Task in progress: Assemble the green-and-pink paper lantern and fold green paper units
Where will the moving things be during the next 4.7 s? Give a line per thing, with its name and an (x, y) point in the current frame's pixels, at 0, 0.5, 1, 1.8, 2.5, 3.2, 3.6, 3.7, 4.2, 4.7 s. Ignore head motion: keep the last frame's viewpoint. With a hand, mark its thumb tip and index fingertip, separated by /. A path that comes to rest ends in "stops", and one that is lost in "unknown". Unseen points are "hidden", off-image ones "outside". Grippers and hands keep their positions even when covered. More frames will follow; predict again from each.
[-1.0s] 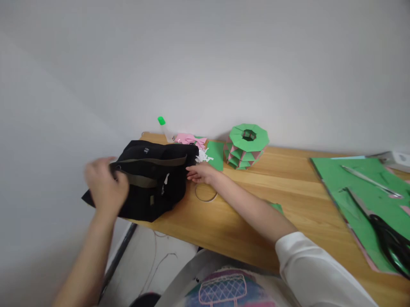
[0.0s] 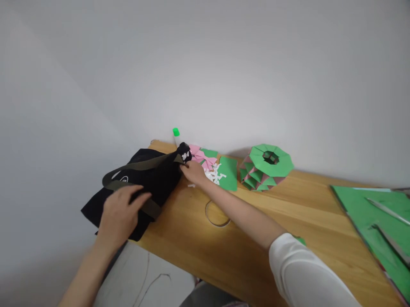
black tote bag with olive straps: (136, 188) (136, 188) (140, 188) (142, 189) stops
left hand: (135, 202)/(145, 195) (130, 194)/(140, 199) (113, 188)/(110, 177) (172, 164)/(166, 158) (170, 166)/(169, 159) (169, 166)/(169, 159) (172, 166)/(169, 160) (173, 167)/(169, 160) (161, 167)/(160, 159) (159, 164)/(157, 157)
right hand: (178, 168)/(181, 166) (179, 149)/(177, 157) (182, 149)/(179, 147) (185, 165)/(183, 162) (189, 163)/(191, 160) (186, 166)/(190, 162) (183, 155)/(183, 156) (181, 156)/(182, 156) (192, 161)/(193, 157) (182, 169)/(183, 165)

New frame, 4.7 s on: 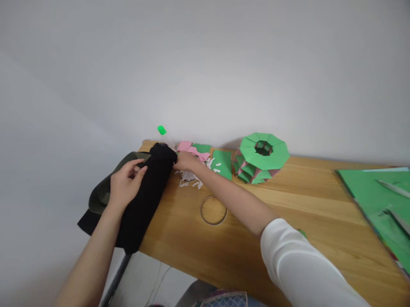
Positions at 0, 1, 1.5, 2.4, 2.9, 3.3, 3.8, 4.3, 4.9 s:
small folded green paper unit: (302, 232) (302, 232) (302, 232) (302, 232) (302, 232) (297, 236) (328, 242) (330, 262) (384, 205)
left hand: (145, 167)/(143, 160) (140, 168)/(139, 165) (147, 172)/(148, 170) (163, 176)/(167, 170) (193, 191)/(194, 192) (266, 217)/(260, 205) (291, 207)/(300, 210) (333, 252)/(317, 234) (387, 201)/(360, 169)
right hand: (173, 169)/(175, 164) (173, 173)/(173, 167) (187, 165)/(187, 160) (196, 168)/(200, 164) (346, 239)/(330, 235) (302, 238)/(291, 225) (346, 248)/(338, 250) (354, 258)/(332, 252) outside/(392, 198)

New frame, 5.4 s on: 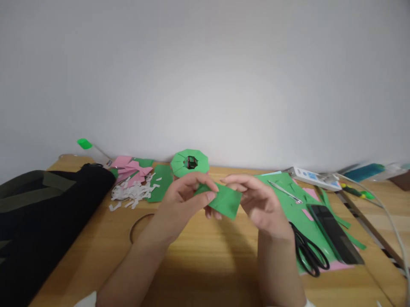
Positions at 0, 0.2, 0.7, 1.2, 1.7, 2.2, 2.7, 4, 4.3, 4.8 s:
small folded green paper unit: (222, 200) (217, 200) (210, 194) (213, 186) (207, 184) (210, 194) (220, 184) (220, 190) (223, 187) (223, 200)
left hand: (217, 191)/(215, 187) (219, 195)/(216, 183) (218, 202)/(210, 185) (215, 195)/(209, 184) (216, 197)/(205, 168) (216, 195)/(213, 205) (208, 190)/(220, 187) (214, 198)/(216, 191) (218, 194)/(220, 178) (222, 206)/(217, 196)
right hand: (244, 207)/(222, 184) (226, 211)/(222, 204) (223, 211)/(223, 193) (225, 193)/(230, 171) (220, 194)/(223, 186) (222, 203)/(222, 207) (223, 193)/(223, 177) (223, 202)/(222, 189) (223, 191)/(226, 166) (220, 203)/(220, 192)

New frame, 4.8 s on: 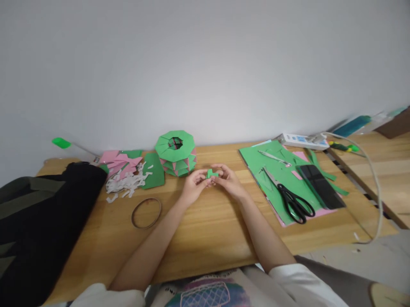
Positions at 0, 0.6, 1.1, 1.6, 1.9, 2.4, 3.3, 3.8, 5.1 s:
small folded green paper unit: (211, 174) (207, 177) (206, 179) (207, 178) (208, 179) (209, 181) (205, 179) (205, 180) (208, 181)
left hand: (213, 180)/(208, 173) (209, 178)/(205, 176) (208, 177)/(205, 178) (208, 176)/(205, 180) (209, 177)/(207, 181) (210, 178)/(206, 181) (209, 177)/(205, 180) (208, 177)/(205, 180) (210, 180)/(207, 184)
right hand: (210, 177)/(210, 168) (207, 177)/(210, 182) (207, 177)/(209, 184) (214, 169)/(211, 181) (212, 176)/(211, 181) (214, 172)/(212, 184) (208, 179)/(209, 183) (208, 178)/(209, 183) (211, 183)/(213, 186)

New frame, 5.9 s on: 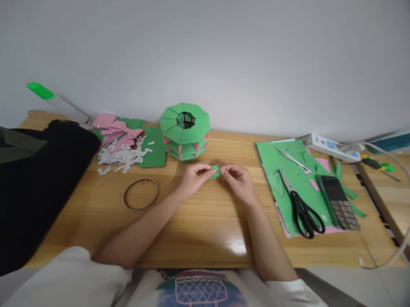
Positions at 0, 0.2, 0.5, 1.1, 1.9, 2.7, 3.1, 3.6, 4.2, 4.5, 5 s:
small folded green paper unit: (215, 171) (216, 174) (217, 175) (217, 176) (217, 177) (216, 175) (217, 175) (224, 178) outside outside (242, 255)
left hand: (217, 171)/(214, 172) (218, 175)/(217, 164) (218, 176)/(217, 169) (218, 173)/(215, 172) (217, 173)/(214, 173) (217, 171)/(213, 171) (217, 171)/(214, 171) (228, 179)/(229, 176) outside outside (228, 248)/(231, 245)
right hand: (220, 170)/(220, 174) (220, 172)/(220, 176) (221, 172)/(220, 176) (221, 172)/(220, 176) (221, 173)/(219, 177) (221, 173)/(219, 175) (220, 173)/(219, 174) (234, 182)/(227, 179) unknown

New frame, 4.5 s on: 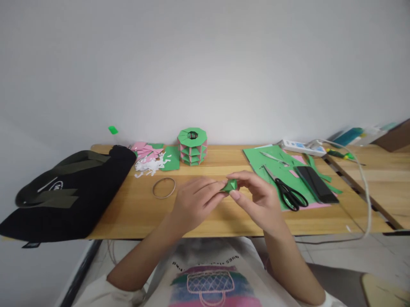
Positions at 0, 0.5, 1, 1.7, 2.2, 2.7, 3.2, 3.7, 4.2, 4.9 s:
small folded green paper unit: (230, 186) (227, 181) (228, 178) (227, 175) (236, 180) (223, 171) (224, 174) (223, 172) (223, 175) (227, 175)
left hand: (225, 192)/(230, 188) (221, 185)/(221, 179) (219, 178)/(225, 179) (222, 178)/(229, 168) (223, 176)/(226, 179) (225, 179)/(222, 176) (224, 173)/(220, 171) (224, 174)/(221, 172) (221, 168)/(222, 169) (223, 168)/(222, 170)
right hand: (229, 192)/(228, 179) (230, 188)/(225, 172) (235, 181)/(229, 169) (235, 181)/(226, 169) (246, 176)/(248, 182) (232, 172)/(234, 158) (228, 174)/(226, 175) (230, 173)/(228, 176) (227, 174)/(227, 179) (229, 178)/(230, 171)

